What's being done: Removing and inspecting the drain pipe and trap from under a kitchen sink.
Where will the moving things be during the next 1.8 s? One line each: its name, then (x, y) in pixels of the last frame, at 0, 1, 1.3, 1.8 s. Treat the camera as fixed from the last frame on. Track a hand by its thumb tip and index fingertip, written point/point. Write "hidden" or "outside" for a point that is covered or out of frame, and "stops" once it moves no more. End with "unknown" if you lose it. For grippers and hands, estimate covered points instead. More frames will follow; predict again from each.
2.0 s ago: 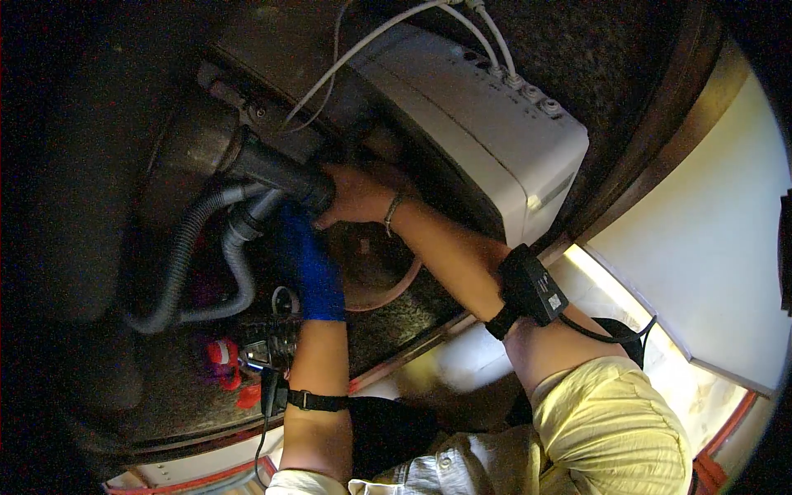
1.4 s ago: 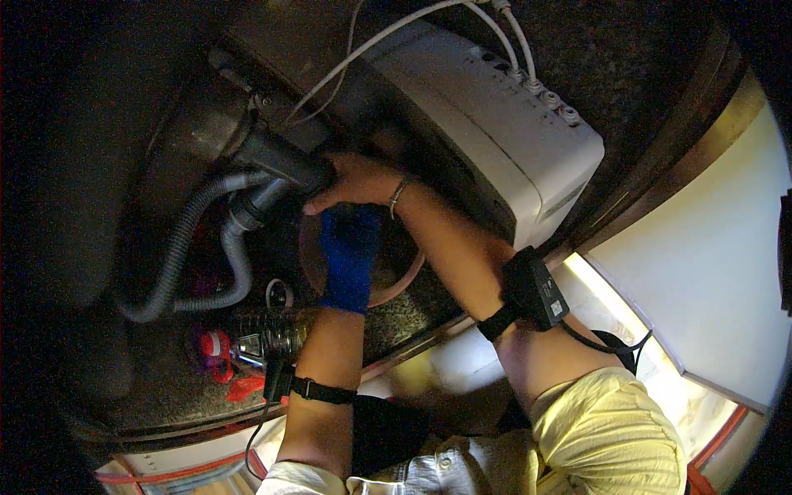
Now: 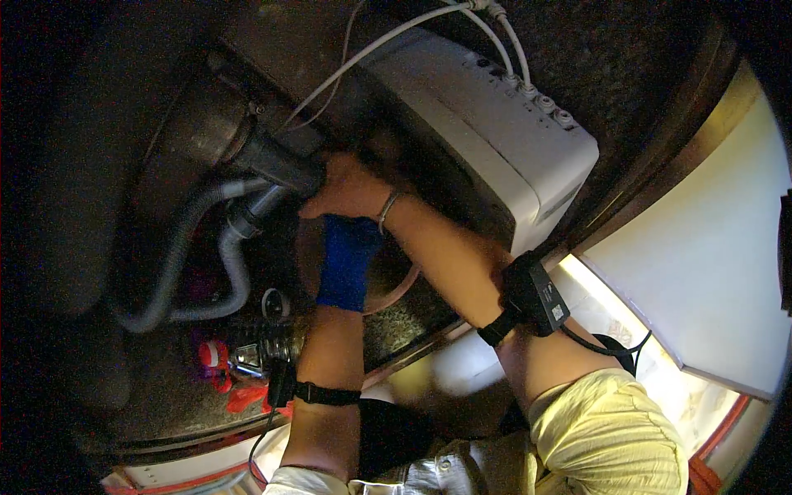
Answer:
right hand: (302, 219)/(302, 179) (304, 216)/(293, 158) (295, 220)/(310, 158) (300, 226)/(289, 160)

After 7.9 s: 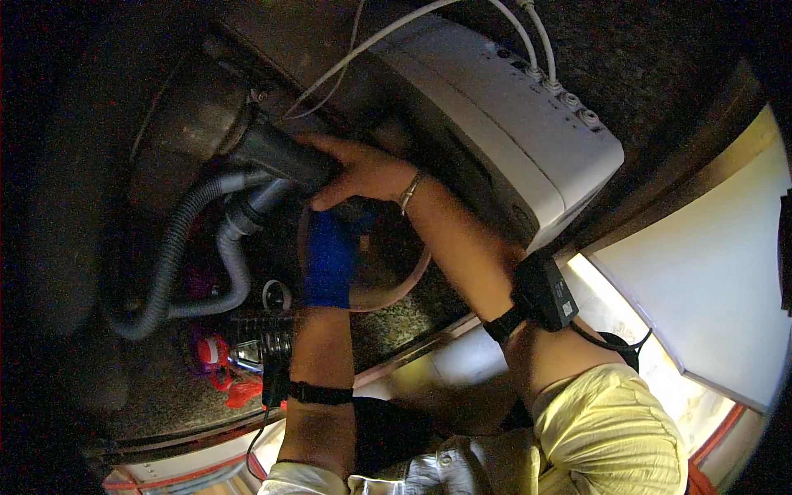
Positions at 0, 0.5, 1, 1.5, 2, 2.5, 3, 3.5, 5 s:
right hand: (317, 210)/(297, 143) (317, 214)/(303, 141) (309, 212)/(289, 141) (313, 215)/(290, 159) (298, 201)/(316, 134) (318, 209)/(306, 140) (314, 207)/(301, 139) (299, 198)/(317, 131) (325, 210)/(334, 153)

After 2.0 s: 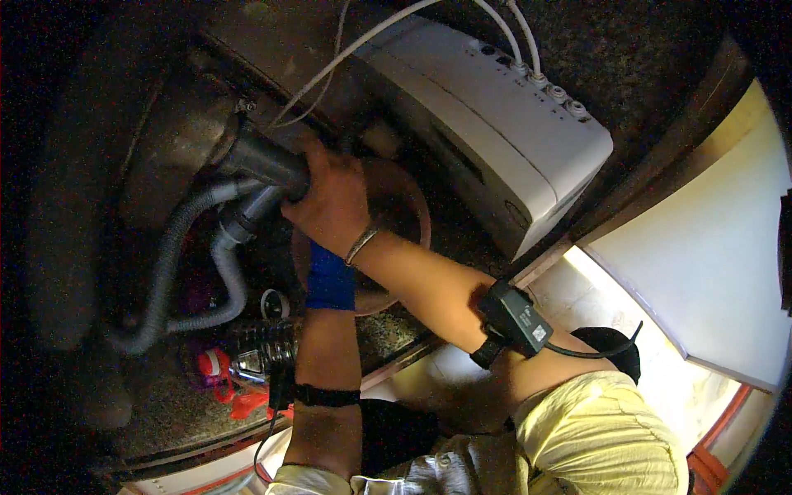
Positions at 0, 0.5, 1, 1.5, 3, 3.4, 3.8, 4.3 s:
left hand: (327, 191)/(341, 177) (335, 185)/(348, 172) (331, 207)/(338, 196) (339, 179)/(339, 169) (286, 205)/(289, 191) (316, 202)/(298, 180) (315, 204)/(300, 186) (310, 203)/(298, 183)
right hand: (281, 214)/(294, 146) (302, 221)/(284, 152) (297, 219)/(279, 151) (282, 212)/(295, 142) (309, 221)/(314, 163) (314, 213)/(317, 165) (314, 219)/(319, 166) (327, 182)/(329, 157)

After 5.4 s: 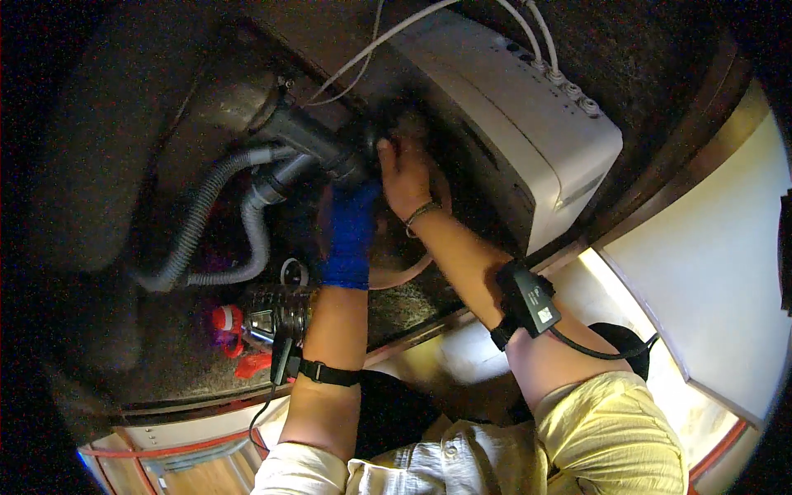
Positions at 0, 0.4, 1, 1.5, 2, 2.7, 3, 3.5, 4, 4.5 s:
gray plastic drain pipe with trap: (344, 162) (343, 147) (342, 149) (326, 154) (329, 153) (325, 156) (322, 156) (323, 156) (331, 153) (314, 156)
left hand: (365, 187)/(357, 171) (366, 174)/(364, 157) (383, 200)/(377, 179) (369, 270)/(366, 252) (380, 270)/(380, 254) (387, 258)/(391, 244) (386, 261)/(392, 249) (385, 270)/(392, 257) (384, 269)/(385, 251) (376, 263)/(376, 247)
right hand: (381, 145)/(394, 135) (320, 182)/(340, 123) (327, 183)/(337, 144) (327, 189)/(324, 157) (327, 191)/(323, 168) (326, 190)/(324, 149) (329, 189)/(326, 154) (326, 190)/(318, 155) (323, 189)/(321, 155) (330, 184)/(329, 150)

